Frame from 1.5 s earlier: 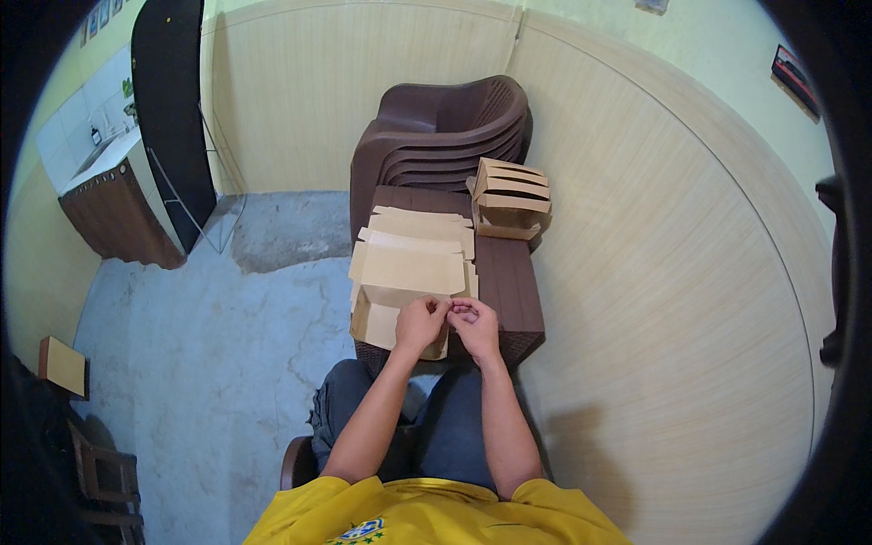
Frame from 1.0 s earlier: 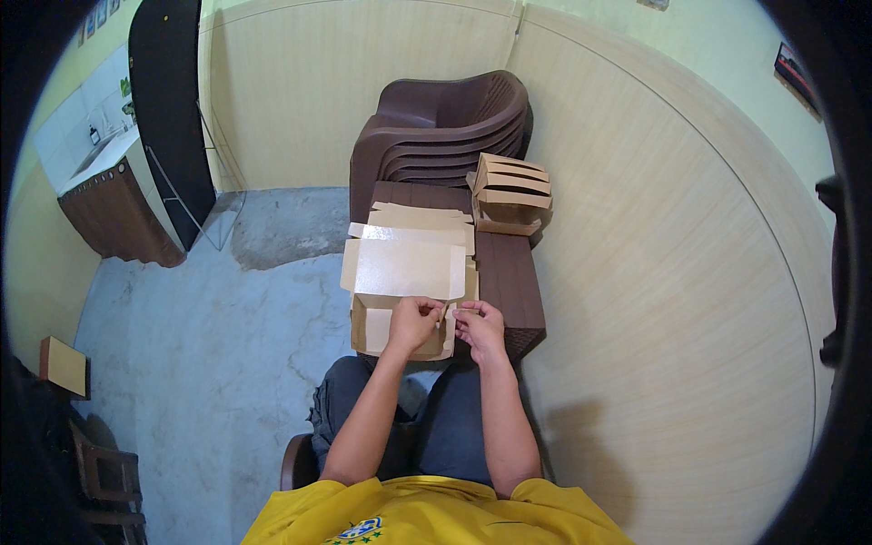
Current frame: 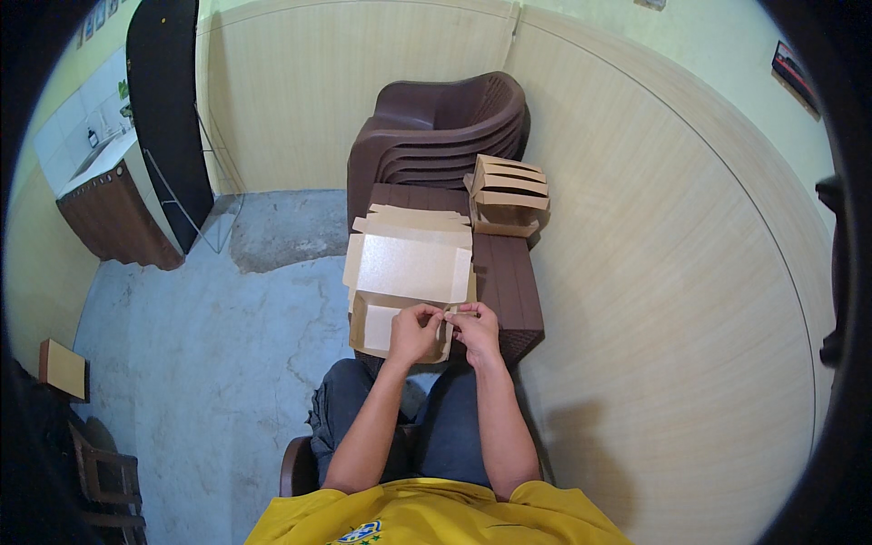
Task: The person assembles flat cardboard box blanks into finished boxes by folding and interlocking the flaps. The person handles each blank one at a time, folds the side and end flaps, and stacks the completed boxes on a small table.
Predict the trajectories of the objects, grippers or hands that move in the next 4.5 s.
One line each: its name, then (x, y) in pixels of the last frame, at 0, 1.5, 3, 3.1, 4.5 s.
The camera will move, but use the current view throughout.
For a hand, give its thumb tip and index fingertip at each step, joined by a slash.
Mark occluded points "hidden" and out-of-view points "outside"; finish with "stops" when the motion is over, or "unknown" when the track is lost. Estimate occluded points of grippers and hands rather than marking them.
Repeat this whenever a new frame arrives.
brown cardboard clamshell box: (405, 296) (420, 316) (387, 328) (387, 328) (420, 347)
left hand: (441, 316)/(439, 314) (436, 334)/(439, 322) (425, 304)/(420, 288) (426, 305)/(420, 288) (425, 311)/(422, 301)
right hand: (446, 314)/(459, 308) (462, 285)/(464, 271) (437, 301)/(445, 291) (438, 301)/(447, 290) (436, 307)/(451, 299)

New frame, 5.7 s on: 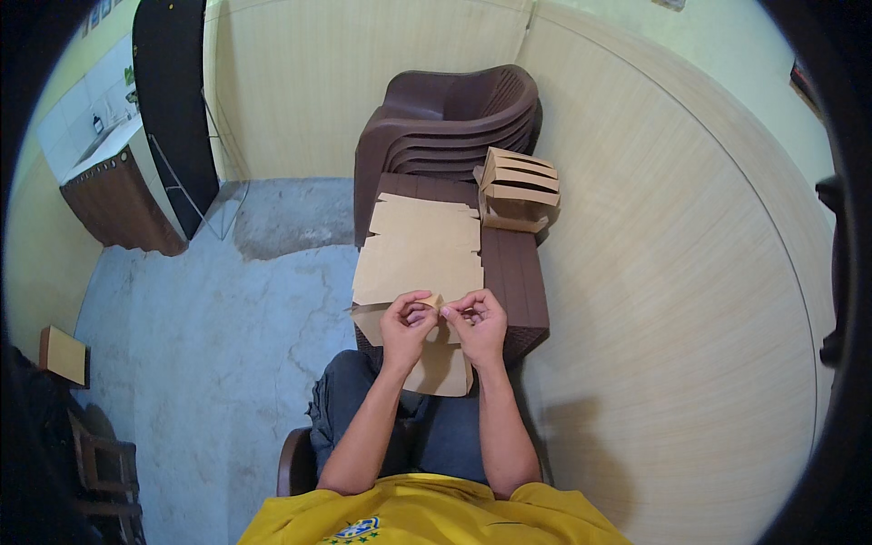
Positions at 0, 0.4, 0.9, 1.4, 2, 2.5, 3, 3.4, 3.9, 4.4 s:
brown cardboard clamshell box: (428, 346) (430, 348) (424, 341) (411, 336) (420, 346) (429, 349) (430, 351) (431, 340) (431, 338) (433, 349)
left hand: (434, 312)/(427, 293) (434, 313)/(427, 295) (430, 305)/(415, 284) (431, 309)/(401, 300) (431, 306)/(404, 299) (431, 309)/(408, 301) (437, 309)/(413, 292) (421, 320)/(402, 290) (389, 317)/(387, 298) (400, 324)/(398, 286)
right hand: (443, 309)/(460, 304) (444, 310)/(459, 306) (440, 315)/(442, 305) (439, 314)/(444, 310) (443, 304)/(460, 286) (443, 309)/(454, 292) (443, 309)/(455, 291) (473, 298)/(475, 289) (488, 301)/(496, 289) (484, 306)/(494, 287)

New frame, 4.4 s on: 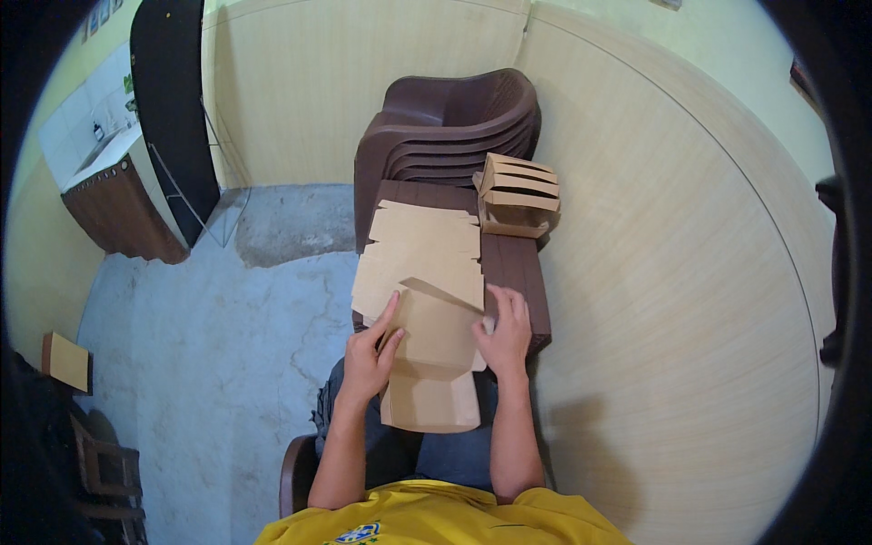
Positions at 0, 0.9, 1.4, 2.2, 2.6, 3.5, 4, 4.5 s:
brown cardboard clamshell box: (433, 357) (431, 378) (466, 355) (474, 338) (476, 336) (464, 336) (485, 351) (483, 365)
left hand: (401, 332)/(398, 295) (414, 354)/(417, 323) (414, 341)/(411, 324) (416, 332)/(412, 331) (423, 330)/(418, 326) (429, 342)/(415, 321) (417, 336)/(413, 302) (423, 335)/(407, 301)
right hand: (485, 313)/(494, 294) (436, 320)/(441, 308) (430, 328)/(438, 318) (424, 334)/(426, 327) (428, 332)/(433, 325) (431, 328)/(428, 321) (425, 329)/(423, 328) (425, 332)/(431, 318)

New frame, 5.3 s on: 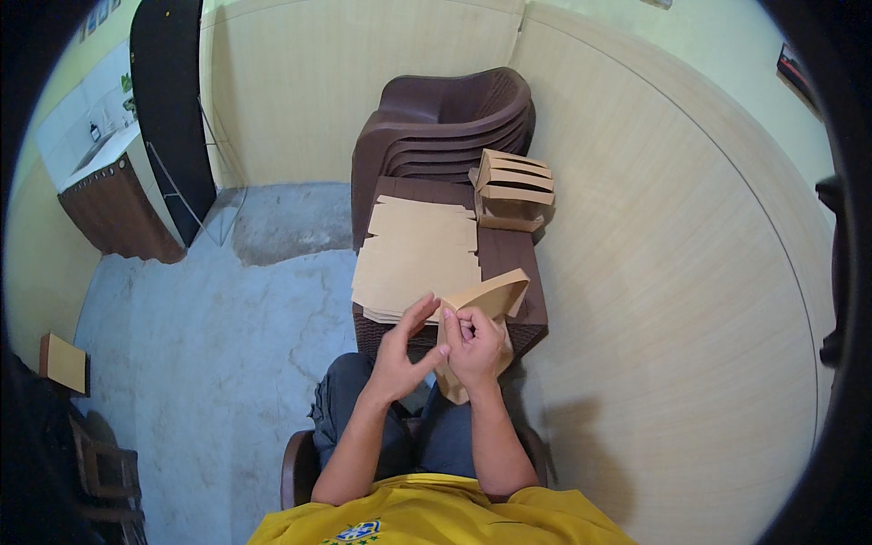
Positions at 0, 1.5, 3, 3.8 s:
brown cardboard clamshell box: (484, 324) (406, 289) (422, 275) (421, 276)
stack of nested cardboard boxes: (514, 191) (514, 191) (463, 230) (468, 242)
left hand: (446, 344)/(430, 299) (354, 300)/(378, 297) (398, 274)/(416, 274) (435, 287)/(419, 265)
right hand: (447, 312)/(453, 321) (507, 242)/(524, 221) (477, 295)/(471, 288) (479, 314)/(464, 293)

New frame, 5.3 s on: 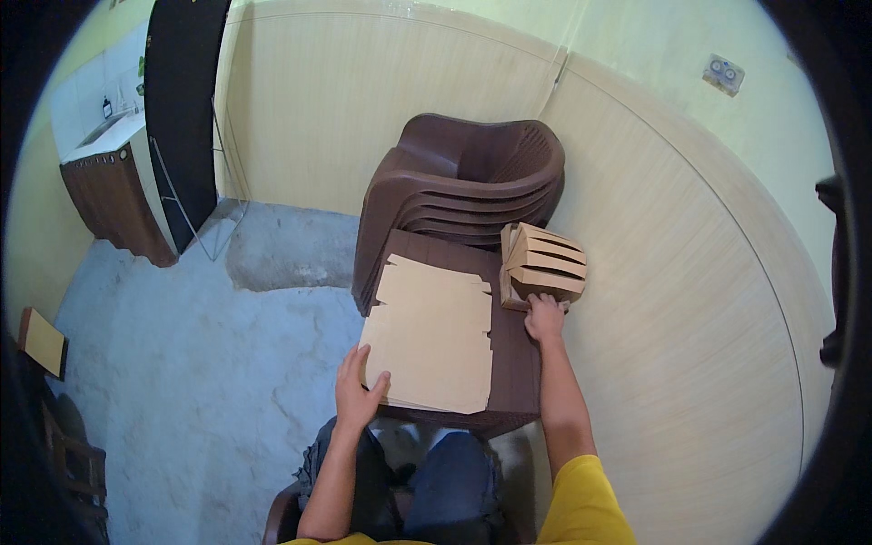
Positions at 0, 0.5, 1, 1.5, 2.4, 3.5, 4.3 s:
flat cardboard box blank: (429, 334) (427, 335) (427, 333) (432, 333) (436, 329) (417, 324) (383, 344)
left hand: (386, 376)/(366, 348) (382, 375)/(355, 351) (368, 362)/(356, 357) (386, 374)/(373, 356) (413, 386)/(404, 375) (408, 380)/(398, 368) (430, 372)/(436, 345)
right hand: (531, 313)/(531, 302) (487, 356)/(499, 338) (470, 382)/(481, 367) (454, 398)/(462, 376) (453, 387)/(453, 381) (456, 353)/(477, 343) (435, 377)/(450, 352)

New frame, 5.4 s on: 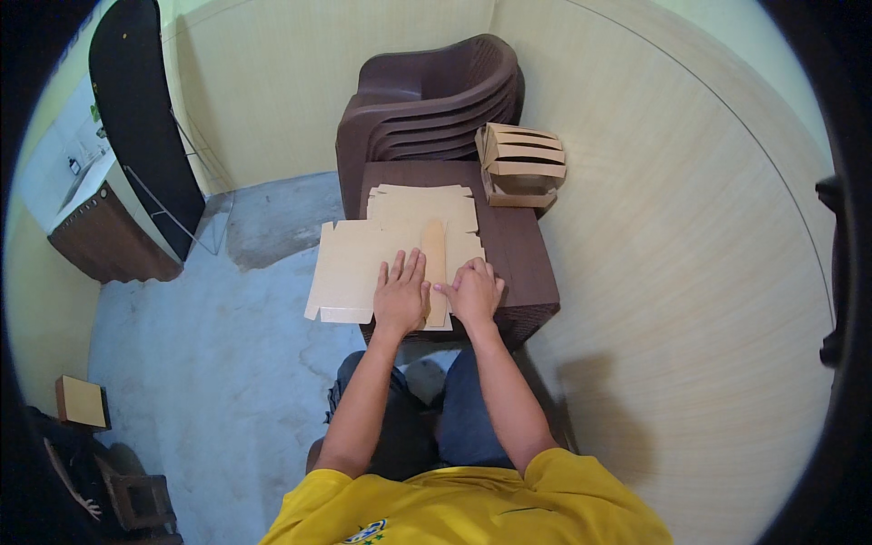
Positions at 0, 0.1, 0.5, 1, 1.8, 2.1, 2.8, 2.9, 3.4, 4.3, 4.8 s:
flat cardboard box blank: (379, 271) (378, 272) (378, 272) (379, 272) (380, 271) (384, 272) (391, 272) (391, 271) (391, 272) (392, 272) (399, 263)
left hand: (426, 283)/(422, 255) (426, 284)/(421, 256) (426, 285)/(421, 256) (427, 283)/(421, 255) (424, 280)/(420, 253) (443, 288)/(441, 254) (447, 288)/(452, 268) (449, 289)/(452, 267) unknown
right hand: (437, 285)/(456, 288) (437, 276)/(456, 279) (442, 241)/(459, 243) (442, 285)/(458, 287) (430, 281)/(450, 262) (457, 298)/(461, 272) (463, 303)/(468, 298) (464, 294)/(473, 295) (457, 298)/(474, 275) (474, 244)/(478, 229) (470, 247)/(475, 231)

